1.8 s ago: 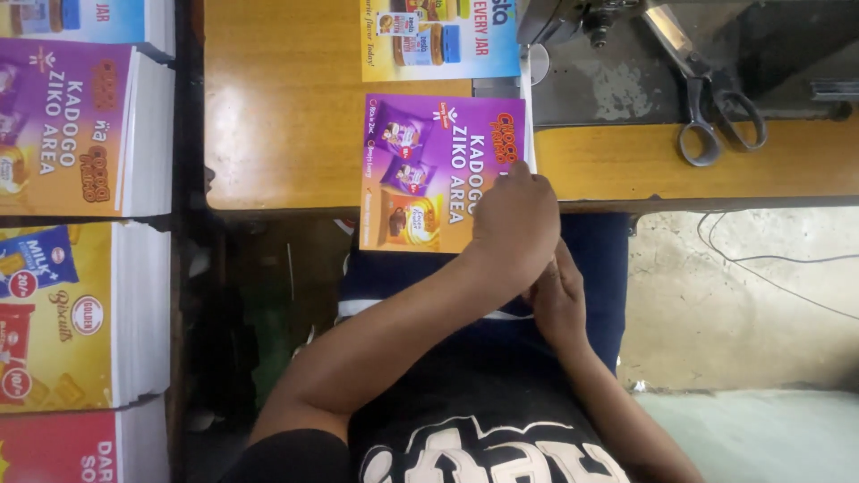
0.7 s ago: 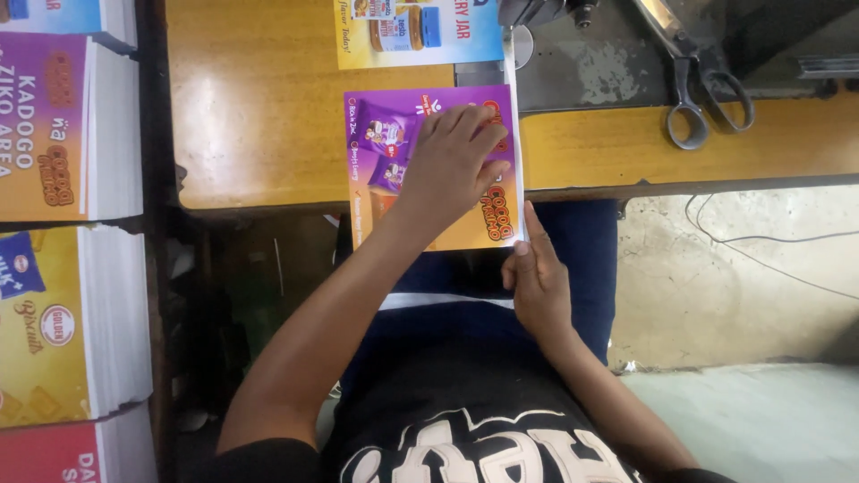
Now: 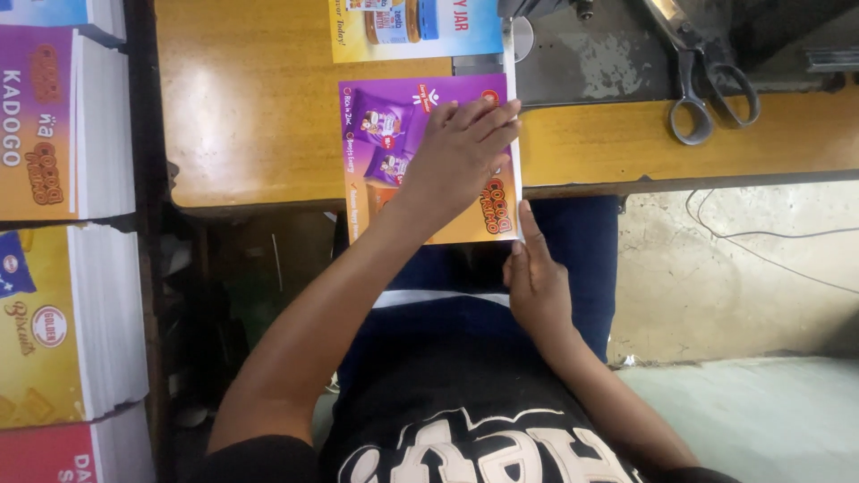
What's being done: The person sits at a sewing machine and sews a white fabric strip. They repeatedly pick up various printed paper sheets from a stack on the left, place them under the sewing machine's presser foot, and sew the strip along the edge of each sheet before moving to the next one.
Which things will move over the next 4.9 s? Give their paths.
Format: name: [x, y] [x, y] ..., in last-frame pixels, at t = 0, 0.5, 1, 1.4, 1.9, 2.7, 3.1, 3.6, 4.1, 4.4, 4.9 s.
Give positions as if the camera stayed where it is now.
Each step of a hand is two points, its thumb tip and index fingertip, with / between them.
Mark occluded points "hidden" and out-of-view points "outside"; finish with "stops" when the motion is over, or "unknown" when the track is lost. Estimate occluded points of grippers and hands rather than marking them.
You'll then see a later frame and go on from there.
purple and orange Kadogo printed sheet: [429, 161] [431, 156] [428, 126] [425, 101] [423, 95] [425, 99] [423, 92] [418, 45] outside outside [411, 1]
white fabric strip: [518, 195] [517, 195] [518, 173] [516, 156] [516, 164] [516, 187] [516, 187] [516, 145] [513, 94] [509, 81] [516, 164]
left hand: [509, 158]/[521, 126] [530, 183]/[512, 146] [518, 157]/[513, 119] [515, 131]/[510, 97] [519, 141]/[513, 111] [497, 170]/[522, 166] [486, 189]/[512, 188] [478, 142]/[509, 136] [476, 79]/[501, 82] [482, 64]/[501, 64] [494, 110]/[522, 96]
right hand: [520, 249]/[524, 205] [522, 252]/[516, 206] [520, 232]/[522, 188] [517, 213]/[521, 169] [519, 222]/[521, 178] [523, 246]/[513, 201] [520, 238]/[512, 202] [524, 195]/[516, 153] [521, 137]/[514, 103] [518, 120]/[508, 89] [524, 180]/[525, 140]

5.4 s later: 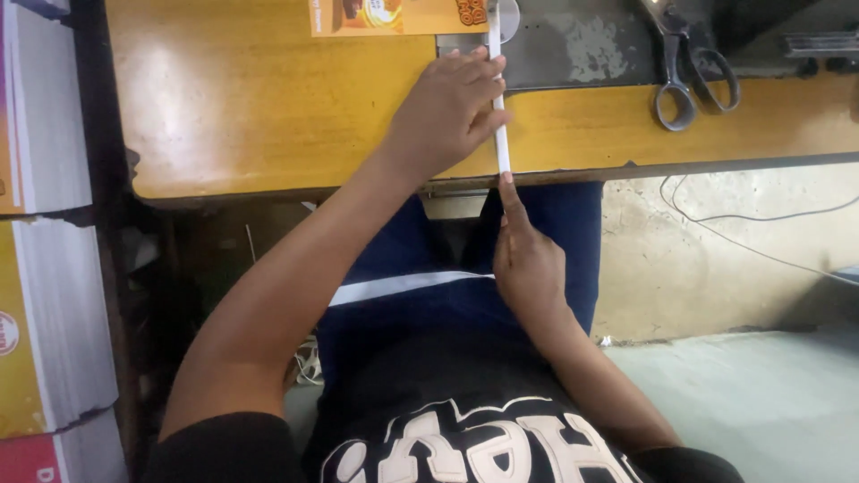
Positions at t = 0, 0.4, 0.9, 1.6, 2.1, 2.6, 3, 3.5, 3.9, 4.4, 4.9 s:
yellow biscuit printed sheet: [13, 333] [13, 333] [13, 333] outside outside [383, 145] [414, 154] [418, 146] stops
white fabric strip: [503, 161] [507, 137] [505, 166] [502, 172] [504, 171] [512, 176] [513, 219] [513, 186] [516, 190] [510, 172] [506, 176]
left hand: [509, 113]/[504, 93] [512, 195]/[509, 168] [85, 308]/outside [52, 344]/[7, 343] outside [467, 135]/[468, 127] [510, 140]/[500, 126] [500, 141]/[490, 123] [501, 144]/[493, 118] [497, 141]/[511, 94] [515, 157]/[503, 114]
right hand: [507, 225]/[507, 177] [506, 230]/[500, 197] [507, 232]/[508, 190] [504, 235]/[505, 190] [504, 235]/[504, 190] [516, 237]/[514, 190] [513, 235]/[515, 192] [527, 232]/[520, 189] [512, 218]/[518, 177] [507, 225]/[515, 181] [507, 231]/[508, 188]

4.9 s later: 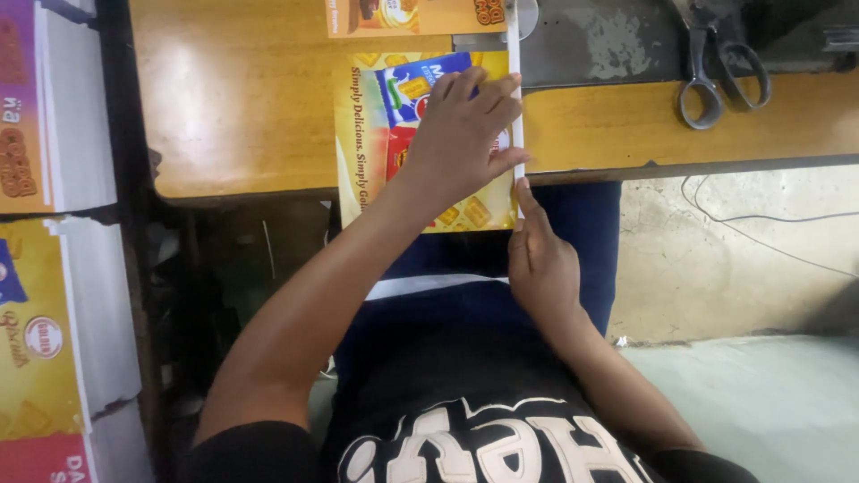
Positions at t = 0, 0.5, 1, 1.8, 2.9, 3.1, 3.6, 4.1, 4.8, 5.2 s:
yellow biscuit printed sheet: [427, 142] [427, 124] [422, 95] [422, 85] outside outside outside outside [413, 8] [415, 14]
white fabric strip: [519, 172] [519, 162] [519, 150] [518, 174] [513, 75] [514, 66] [522, 84] [525, 138] [518, 145] [521, 165]
left hand: [528, 152]/[516, 109] [526, 137]/[515, 94] [524, 107]/[514, 60] [516, 180]/[519, 156] [481, 66]/[503, 49] [482, 52]/[505, 41] [500, 60]/[525, 46] [510, 64]/[516, 54] [529, 85]/[513, 66] [530, 124]/[519, 92]
right hand: [519, 227]/[521, 184] [521, 213]/[522, 171] [517, 190]/[523, 147] [524, 228]/[520, 181] [523, 118]/[517, 83] [523, 114]/[517, 75] [530, 109]/[527, 67] [534, 165]/[530, 121] [522, 211]/[525, 161] [526, 233]/[526, 182]

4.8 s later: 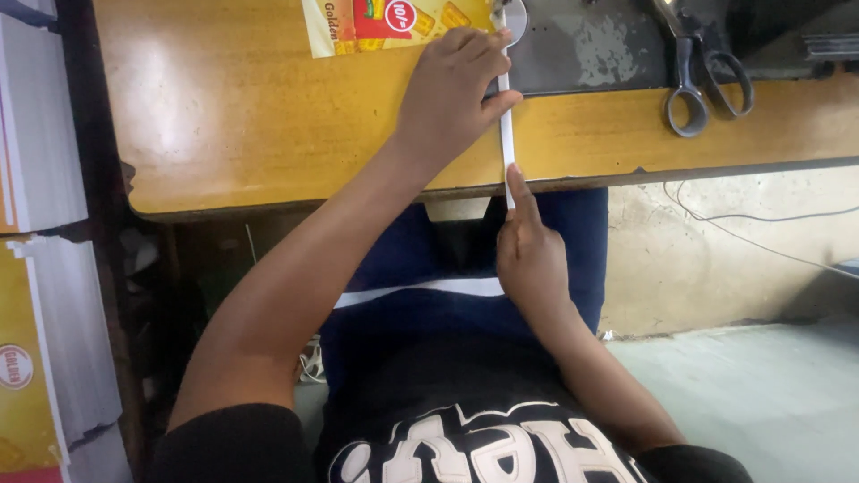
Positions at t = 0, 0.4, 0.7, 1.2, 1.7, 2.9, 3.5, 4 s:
yellow biscuit printed sheet: [400, 16] [404, 23] [382, 41] stops
red soy sauce printed sheet: hidden hidden outside outside outside outside [294, 116] [400, 154]
white fabric strip: [509, 156] [512, 176] [511, 183] [513, 175] [511, 195] [505, 213] [512, 201] [515, 195]
left hand: [519, 96]/[503, 76] [521, 135]/[509, 102] [521, 165]/[510, 137] [398, 272]/[388, 235] outside outside [364, 101]/[376, 63] [462, 263]/[465, 166]
right hand: [514, 222]/[515, 172] [517, 244]/[517, 192] [511, 242]/[515, 195] [513, 240]/[511, 198] [504, 253]/[510, 203] [494, 261]/[506, 211] [507, 255]/[513, 207] [522, 251]/[523, 208]

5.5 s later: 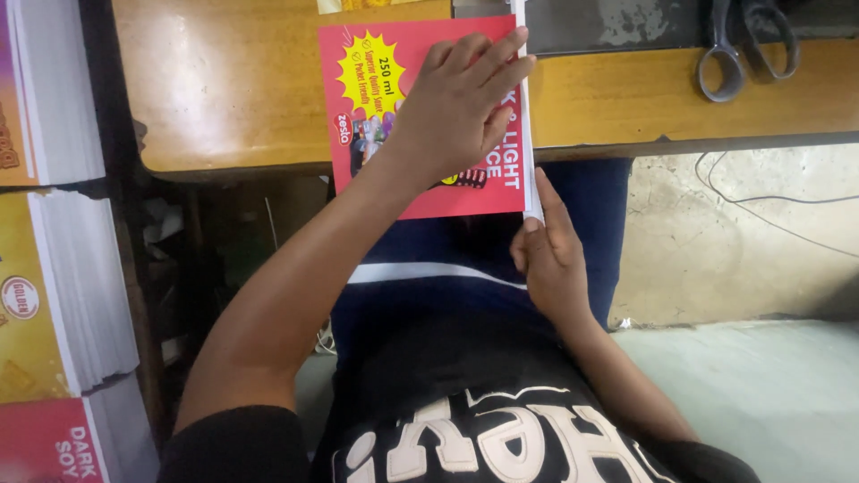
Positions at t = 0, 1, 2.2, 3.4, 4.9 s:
red soy sauce printed sheet: [424, 118] [420, 121] [420, 85] [418, 74] [416, 36]
white fabric strip: [530, 181] [524, 164] [525, 146] [526, 156] [522, 103]
left hand: [512, 108]/[527, 65] [531, 131]/[521, 80] [529, 101]/[520, 47] [528, 136]/[532, 89] [487, 121]/[517, 108]
right hand: [529, 219]/[538, 172] [519, 226]/[527, 179] [518, 208]/[533, 161] [532, 215]/[532, 164] [529, 171]/[522, 117]

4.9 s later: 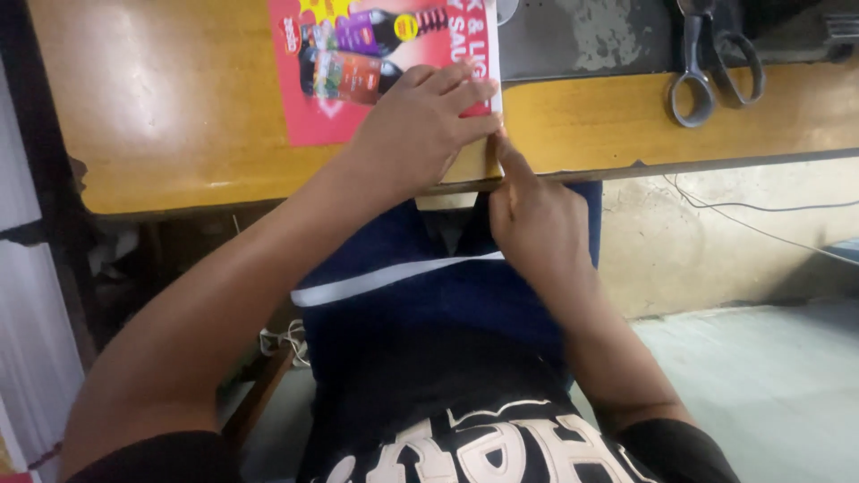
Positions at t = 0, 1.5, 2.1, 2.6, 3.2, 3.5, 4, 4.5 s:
red soy sauce printed sheet: [387, 48] outside [368, 6] [372, 15] outside hidden hidden hidden
white fabric strip: [499, 118] [509, 88] [499, 153] [503, 168] [501, 152] [503, 150] [501, 148] [503, 163]
left hand: [464, 136]/[495, 122] [478, 59]/[510, 21] [504, 92]/[493, 76] [507, 142]/[502, 105] [505, 157]/[501, 119] [504, 126]/[500, 92] [494, 146]/[499, 131] [489, 164]/[503, 146]
right hand: [509, 188]/[501, 133] [517, 116]/[499, 54] [502, 225]/[504, 170] [504, 233]/[507, 184] [505, 229]/[507, 182] [509, 211]/[507, 163] [504, 211]/[505, 163] [506, 232]/[507, 178]

